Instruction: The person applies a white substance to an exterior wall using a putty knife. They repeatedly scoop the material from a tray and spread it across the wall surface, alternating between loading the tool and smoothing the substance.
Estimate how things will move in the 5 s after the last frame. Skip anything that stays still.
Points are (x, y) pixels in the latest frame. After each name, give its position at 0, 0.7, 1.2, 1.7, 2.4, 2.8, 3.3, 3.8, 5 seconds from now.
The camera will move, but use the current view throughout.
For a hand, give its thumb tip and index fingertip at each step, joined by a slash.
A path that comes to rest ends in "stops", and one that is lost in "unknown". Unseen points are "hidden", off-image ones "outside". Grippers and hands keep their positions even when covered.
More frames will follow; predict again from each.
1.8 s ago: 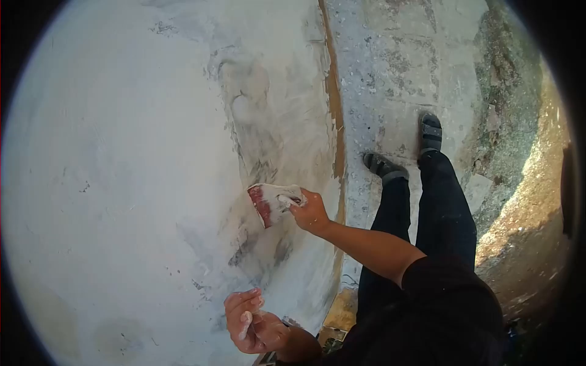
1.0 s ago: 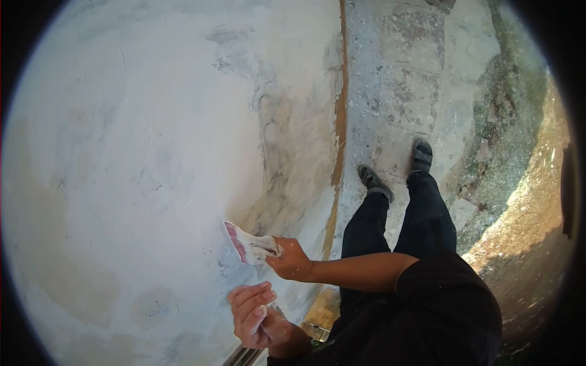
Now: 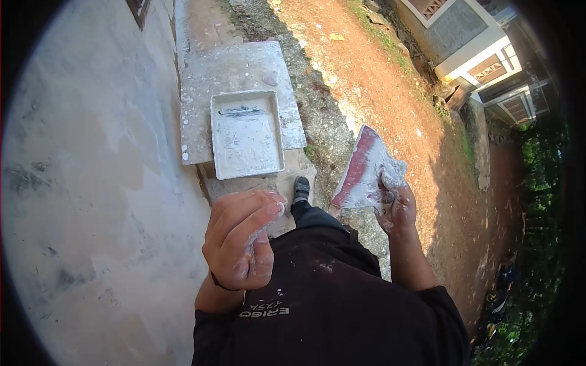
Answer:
red putty knife coated in white plaster: (369, 172) (248, 102) (239, 112) (231, 106) (231, 110) (228, 116) (238, 141) (250, 160) (314, 286)
left hand: (259, 227)/(270, 206) (225, 126)/(223, 115) (213, 114)/(214, 109) (207, 117)/(209, 111) (207, 118)/(208, 114) (203, 125)/(203, 119) (227, 149)/(218, 144) (259, 175)/(246, 166) outside
right hand: (390, 178)/(378, 166) (260, 105)/(253, 102) (244, 119)/(240, 113) (239, 108)/(233, 106) (240, 109)/(236, 110) (238, 115)/(235, 116) (242, 149)/(241, 149) (252, 151)/(249, 153) (346, 256)/(297, 266)

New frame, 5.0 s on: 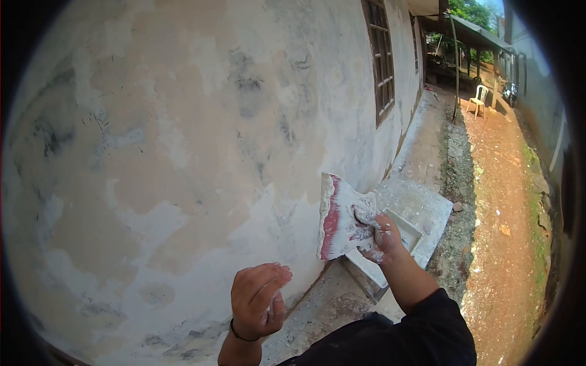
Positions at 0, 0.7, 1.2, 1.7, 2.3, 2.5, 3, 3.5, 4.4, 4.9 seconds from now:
red putty knife coated in white plaster: (346, 218) (404, 132) (422, 133) (338, 164) hidden hidden hidden hidden hidden hidden
left hand: (275, 291)/(285, 275) (395, 241)/(424, 202) (420, 187)/(436, 162) (351, 306)/(376, 254) unknown
right hand: (361, 214)/(349, 205) (420, 125)/(404, 116) (434, 128)/(422, 122) (362, 146)/(335, 138) unknown

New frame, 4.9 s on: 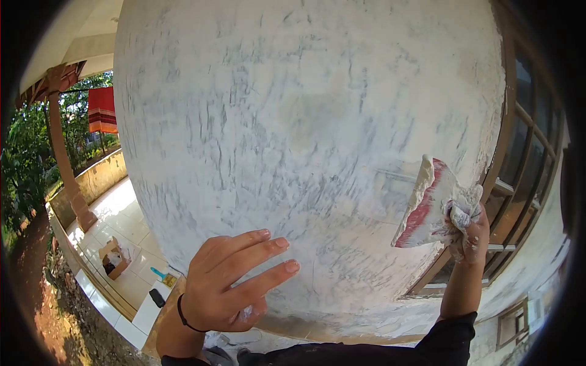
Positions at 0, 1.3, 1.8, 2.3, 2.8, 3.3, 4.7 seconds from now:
red putty knife coated in white plaster: (435, 209) (233, 124) (222, 127) (217, 101) (214, 131) (224, 160) (236, 162)
left hand: (248, 285)/(285, 267) (154, 178)/(164, 172) (153, 171)/(162, 172) (141, 168)/(148, 174) (144, 171)/(149, 178) (151, 179)/(156, 187) (152, 182)/(160, 190)
right hand: (456, 210)/(455, 193) (229, 149)/(230, 132) (232, 130)/(230, 125) (220, 118)/(220, 107) (211, 154)/(215, 138) (218, 185)/(221, 170) (230, 186)/(231, 170)

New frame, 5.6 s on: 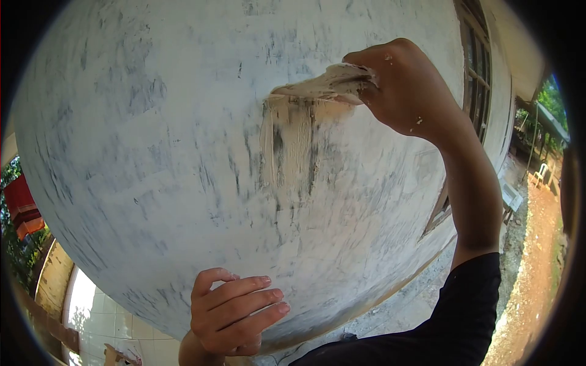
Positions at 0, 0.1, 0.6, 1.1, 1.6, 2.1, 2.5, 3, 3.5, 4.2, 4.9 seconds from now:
red putty knife coated in white plaster: (325, 84) (349, 63) (303, 126) (311, 242) (311, 177) (355, 76) (309, 188) (303, 118) (358, 111) (316, 152) (324, 110)
left hand: (254, 308)/(282, 309) (252, 308)/(282, 309) (255, 292)/(276, 294) (289, 320)/(295, 318) (259, 317)/(288, 314) (278, 317)/(284, 306) (251, 300)/(279, 299) (261, 305)/(288, 305) (270, 299)/(297, 299) (252, 304)/(278, 302) (267, 309)/(281, 308)
right hand: (364, 81)/(341, 58) (375, 78)/(358, 58) (316, 171)/(310, 142) (333, 271)/(325, 253) (334, 162)/(330, 157) (376, 85)/(366, 73) (316, 227)/(311, 210) (338, 119)/(330, 99) (381, 112)/(386, 101) (318, 196)/(314, 175) (353, 102)/(341, 88)

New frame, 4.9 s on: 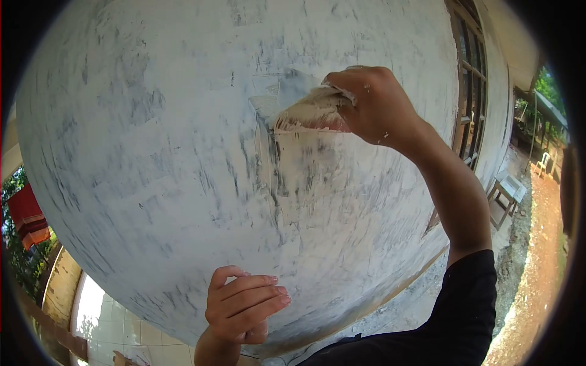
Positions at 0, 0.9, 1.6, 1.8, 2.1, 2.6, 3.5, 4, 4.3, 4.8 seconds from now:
red putty knife coated in white plaster: (313, 112) (310, 250) (310, 25) (298, 100) (303, 219) (295, 188) (330, 20) (299, 181) (310, 240) (304, 84)
left hand: (264, 302)/(279, 302) (270, 317)/(276, 317) (237, 302)/(258, 294) (233, 302)/(253, 288) (256, 301)/(279, 284) (250, 296)/(270, 280) (268, 271)/(288, 252) (261, 268)/(279, 259) (239, 271)/(257, 262) (227, 278)/(248, 270)
right hand: (340, 102)/(328, 89) (327, 268)/(325, 259) (340, 40)/(328, 7) (314, 141)/(314, 136) (312, 254)/(312, 246) (318, 173)/(308, 166) (366, 41)/(356, 29) (309, 226)/(306, 214) (330, 265)/(326, 257) (333, 67)/(321, 53)

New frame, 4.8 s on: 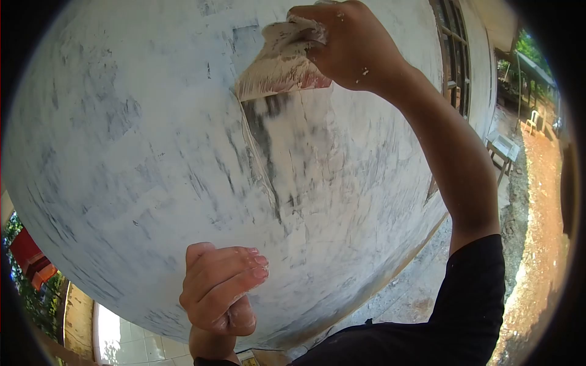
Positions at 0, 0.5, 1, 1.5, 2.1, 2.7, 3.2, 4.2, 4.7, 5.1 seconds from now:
red putty knife coated in white plaster: (286, 64) (286, 134) (280, 124) (365, 83) (210, 155) (382, 105) (209, 145) (222, 184) (285, 65) (291, 188)
left hand: (238, 286)/(259, 273) (236, 317)/(253, 301) (256, 314)/(277, 300) (235, 320)/(259, 306) (219, 342)/(232, 326) (254, 319)/(268, 301) (226, 336)/(240, 324) (241, 339)/(251, 323) (233, 337)/(246, 322) (250, 316)/(262, 301)
right hand: (315, 42)/(300, 29) (309, 174)/(306, 166) (310, 123)/(303, 106) (377, 98)/(378, 84) (227, 203)/(233, 202) (397, 113)/(395, 100) (191, 188)/(191, 187) (217, 232)/(214, 219) (311, 99)/(313, 91) (303, 223)/(306, 219)

